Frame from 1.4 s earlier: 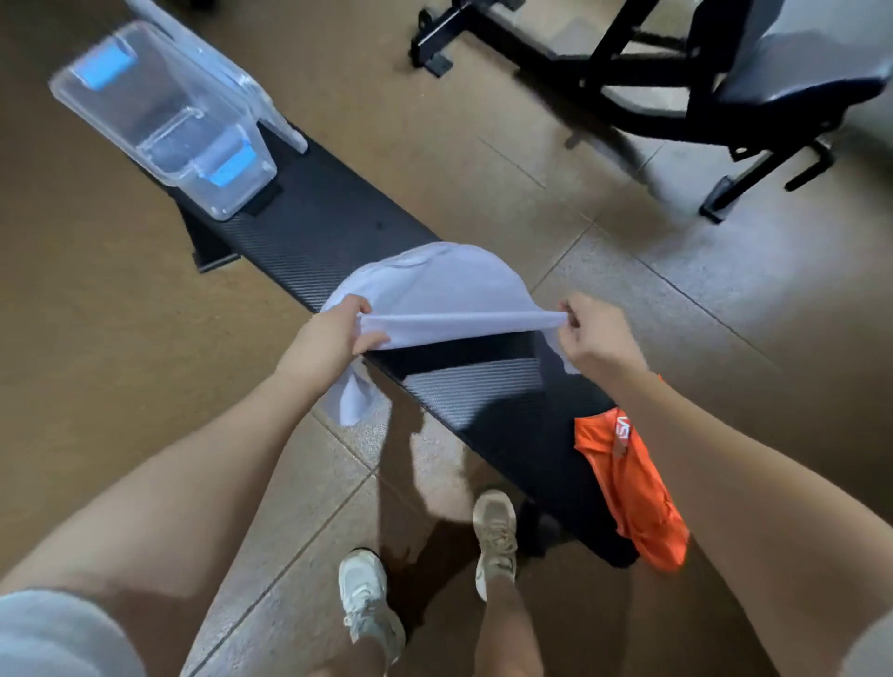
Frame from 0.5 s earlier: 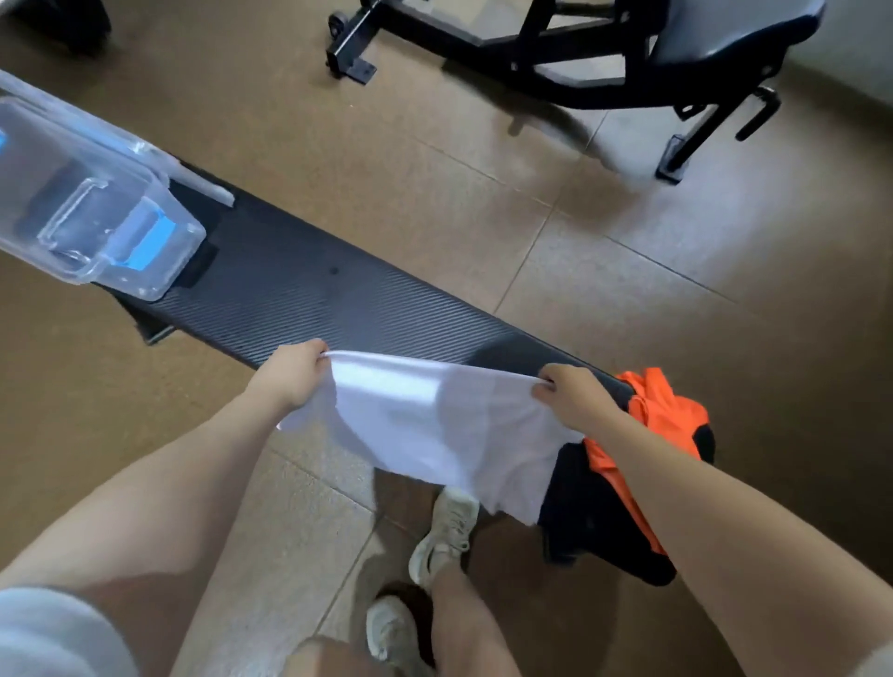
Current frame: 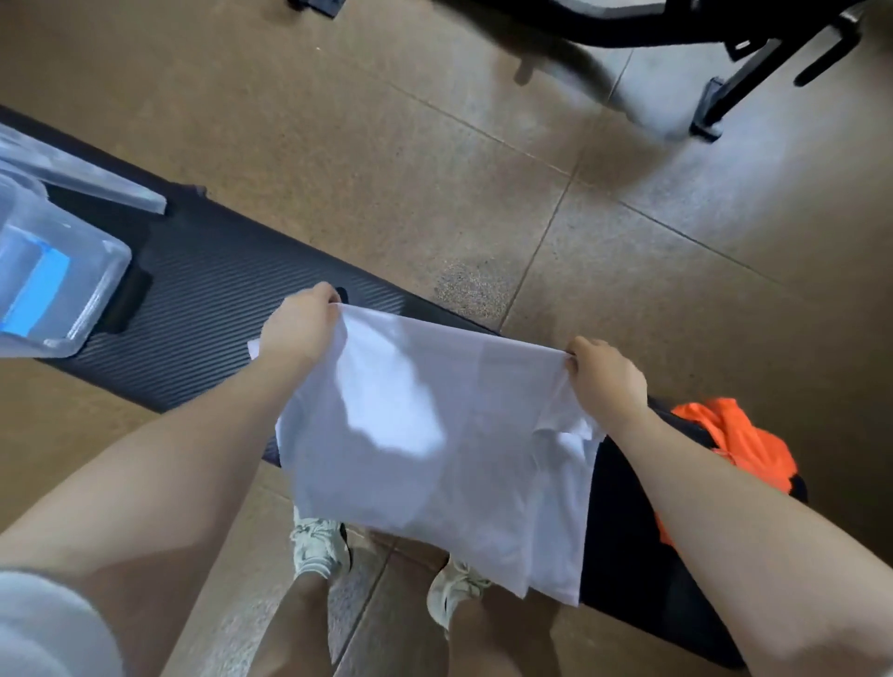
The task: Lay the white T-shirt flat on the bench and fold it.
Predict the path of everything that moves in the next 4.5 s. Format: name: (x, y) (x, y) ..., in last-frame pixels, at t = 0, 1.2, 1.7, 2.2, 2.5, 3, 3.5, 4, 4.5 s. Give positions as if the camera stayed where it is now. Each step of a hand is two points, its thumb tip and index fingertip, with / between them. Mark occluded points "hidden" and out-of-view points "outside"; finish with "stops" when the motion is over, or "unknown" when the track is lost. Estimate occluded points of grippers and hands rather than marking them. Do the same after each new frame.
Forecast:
white T-shirt: (435, 440) (381, 443) (329, 408) (308, 387) (345, 373) (335, 389) (415, 411) (428, 408) (423, 400)
left hand: (323, 302)/(329, 297) (279, 374)/(277, 391) (191, 367)/(187, 399) (196, 342)/(187, 305) (310, 397)/(319, 369) (451, 490)/(439, 465) (523, 524)/(516, 485) (499, 515)/(468, 465) (524, 534)/(516, 513)
right hand: (579, 357)/(579, 357) (328, 278)/(323, 291) (314, 233)/(310, 247) (332, 240)/(336, 209) (472, 315)/(476, 297) (533, 413)/(536, 415) (642, 396)/(647, 388) (586, 440)/(592, 392) (623, 401)/(626, 381)

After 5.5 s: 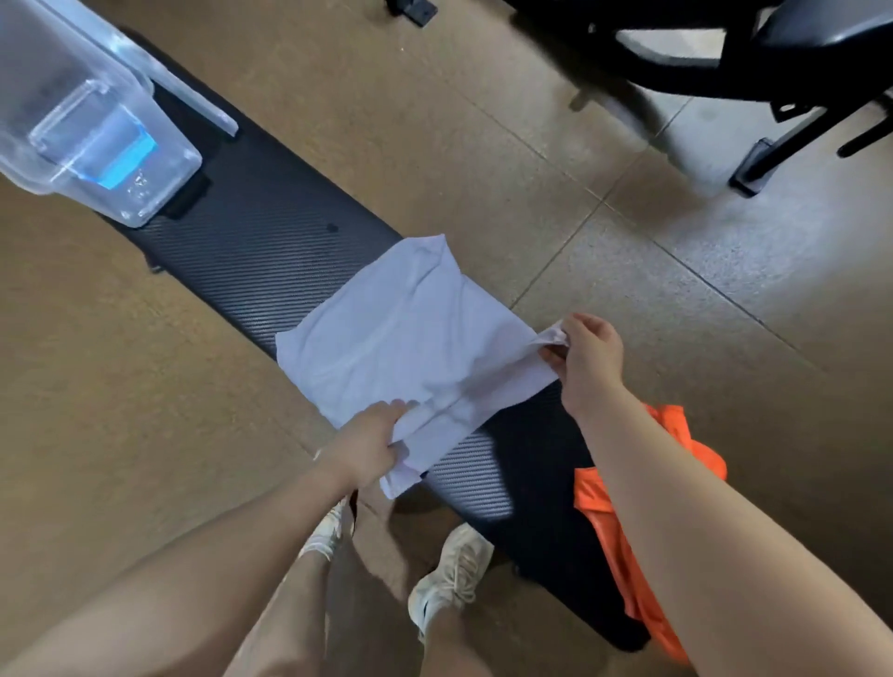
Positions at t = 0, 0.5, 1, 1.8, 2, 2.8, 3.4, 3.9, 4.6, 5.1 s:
white T-shirt: (409, 352) (390, 339) (378, 333) (396, 343) (391, 353) (393, 329) (392, 335) (379, 344) (362, 354) (353, 361)
left hand: (399, 442)/(413, 402) (309, 341)/(308, 352) (303, 325)/(303, 332) (402, 263)/(421, 255) (447, 243)/(456, 242) (445, 215)/(442, 219) (346, 344)/(365, 306) (321, 390)/(352, 333) (309, 398)/(342, 361) (307, 392)/(338, 394)
right hand: (566, 321)/(567, 315) (460, 255)/(448, 245) (445, 222)/(434, 227) (498, 297)/(507, 305) (501, 308)/(502, 312) (523, 312)/(520, 306) (380, 368)/(429, 345) (376, 444)/(399, 404) (350, 433)/(356, 429) (346, 438)/(342, 434)

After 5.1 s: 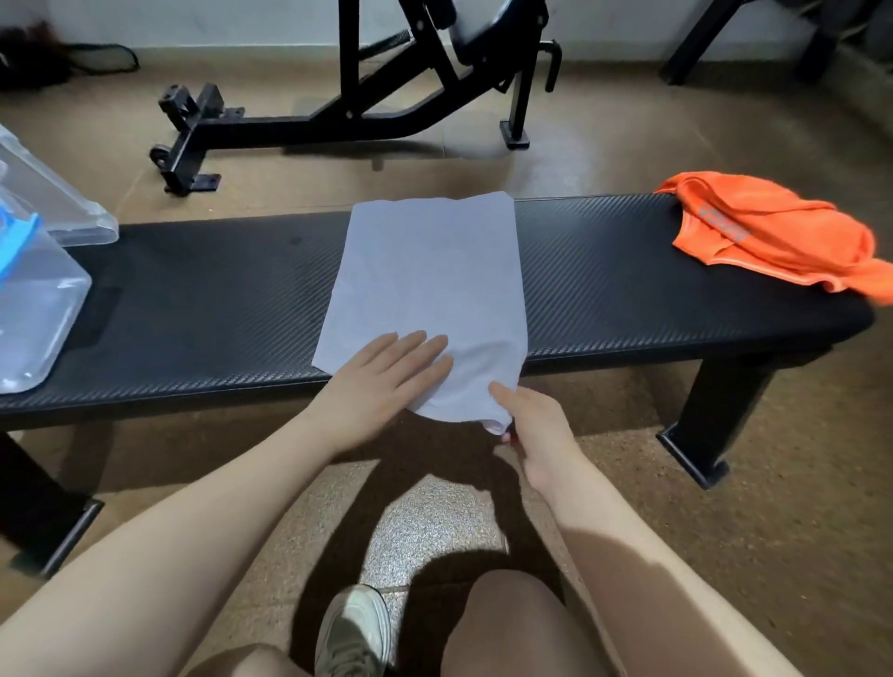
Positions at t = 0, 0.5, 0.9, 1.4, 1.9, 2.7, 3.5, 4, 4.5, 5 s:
white T-shirt: (430, 296) (429, 295) (430, 294) (449, 309) (440, 279) (441, 279) (446, 285) (436, 275) (445, 292) (446, 289)
left hand: (405, 388)/(438, 359) (397, 360)/(447, 327) (354, 351)/(379, 330) (384, 360)/(378, 375) (376, 229)/(369, 237) (406, 231)/(407, 217) (448, 320)/(416, 243) (407, 345)/(410, 314) (375, 327)/(400, 332) (366, 251)/(378, 248)
right hand: (490, 389)/(480, 392) (525, 407)/(494, 339) (513, 374)/(473, 346) (540, 326)/(565, 365) (519, 212)/(538, 232) (487, 218)/(496, 198) (490, 259)/(498, 223) (518, 338)/(506, 319) (540, 321)/(532, 318) (542, 258)/(533, 252)

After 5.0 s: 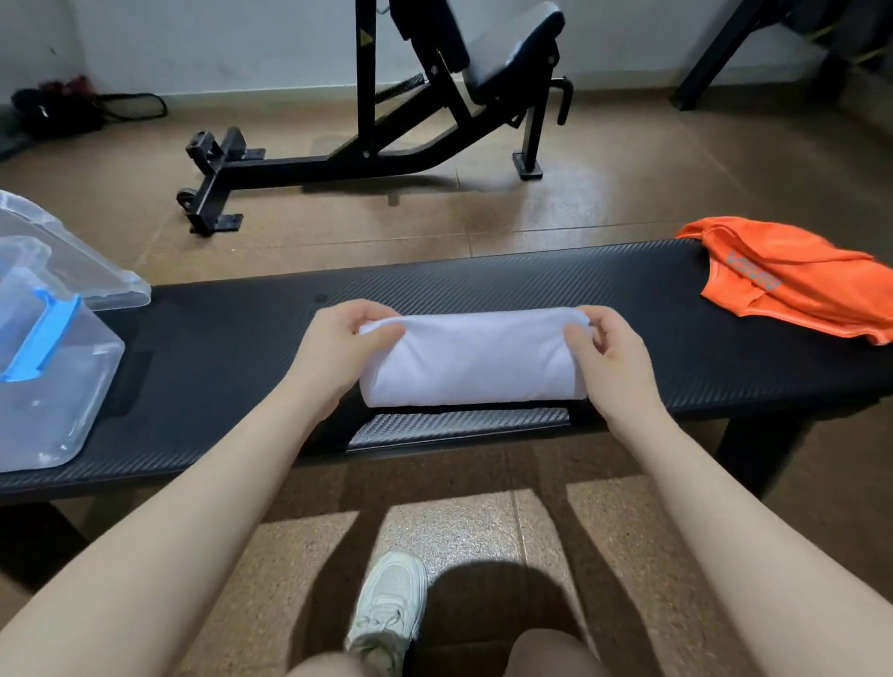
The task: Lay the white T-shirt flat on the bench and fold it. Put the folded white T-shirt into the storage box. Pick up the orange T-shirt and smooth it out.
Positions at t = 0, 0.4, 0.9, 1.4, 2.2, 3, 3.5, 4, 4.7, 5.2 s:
white T-shirt: (474, 359) (478, 358) (457, 358) (451, 355) (396, 247) outside outside (0, 400) outside outside
left hand: (394, 323)/(406, 320) (402, 325)/(402, 317) (460, 401)/(431, 330) (412, 358)/(409, 316) (304, 170)/(308, 213) outside outside outside outside outside
right hand: (572, 325)/(562, 317) (556, 324)/(573, 323) (462, 376)/(465, 329) (485, 404)/(484, 362) (436, 248)/(453, 246) outside outside (93, 362)/(127, 373) outside unknown

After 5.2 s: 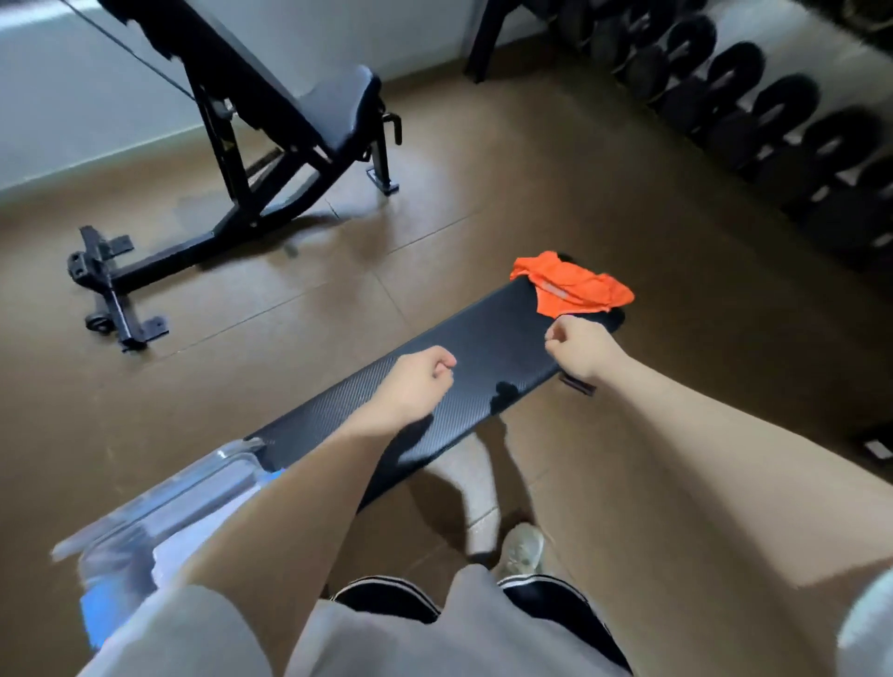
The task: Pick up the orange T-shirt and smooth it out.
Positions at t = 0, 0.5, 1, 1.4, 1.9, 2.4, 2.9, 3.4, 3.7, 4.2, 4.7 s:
orange sleeveless T-shirt: (569, 285) (569, 285) (569, 285) (562, 286) (594, 257) (722, 99) (827, 78) (845, 261) (871, 282) outside (758, 317)
left hand: (440, 369)/(451, 365) (570, 281)/(574, 291) (552, 293)/(551, 295) (546, 304)/(533, 311) (570, 253)/(573, 248) (727, 56)/(718, 38) (801, 68)/(772, 74) (751, 273)/(773, 286) (761, 272)/(786, 283) (879, 308)/outside (688, 265)/(659, 254)
right hand: (552, 342)/(548, 347) (662, 266)/(650, 268) (600, 278)/(595, 280) (578, 294)/(577, 281) (608, 272)/(605, 269) (691, 92)/(700, 64) outside outside outside outside (792, 177)/(809, 171)

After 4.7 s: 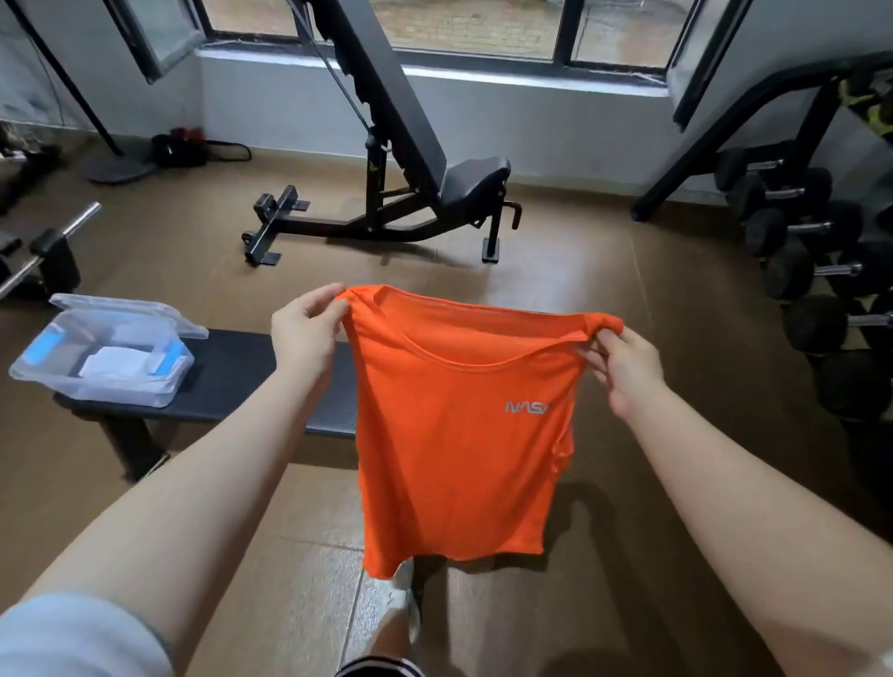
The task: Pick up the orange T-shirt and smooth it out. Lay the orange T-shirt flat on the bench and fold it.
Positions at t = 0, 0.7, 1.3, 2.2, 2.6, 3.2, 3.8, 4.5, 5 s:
orange sleeveless T-shirt: (460, 430) (436, 359) (436, 399) (431, 395) (427, 397) (430, 398) (433, 399) (432, 418) (429, 439)
left hand: (344, 299)/(340, 282) (383, 294)/(381, 288) (375, 349)/(372, 345) (367, 367)/(359, 361) (458, 406)/(454, 377) (461, 413)/(455, 368) (366, 456)/(356, 460) (385, 490)/(380, 482) (374, 521)/(377, 527)
right hand: (595, 333)/(592, 326) (507, 307)/(497, 301) (503, 353)/(504, 352) (493, 370)/(494, 370) (496, 390)/(496, 388) (520, 394)/(526, 387) (503, 467)/(512, 467) (470, 476)/(479, 469) (478, 512)/(488, 514)

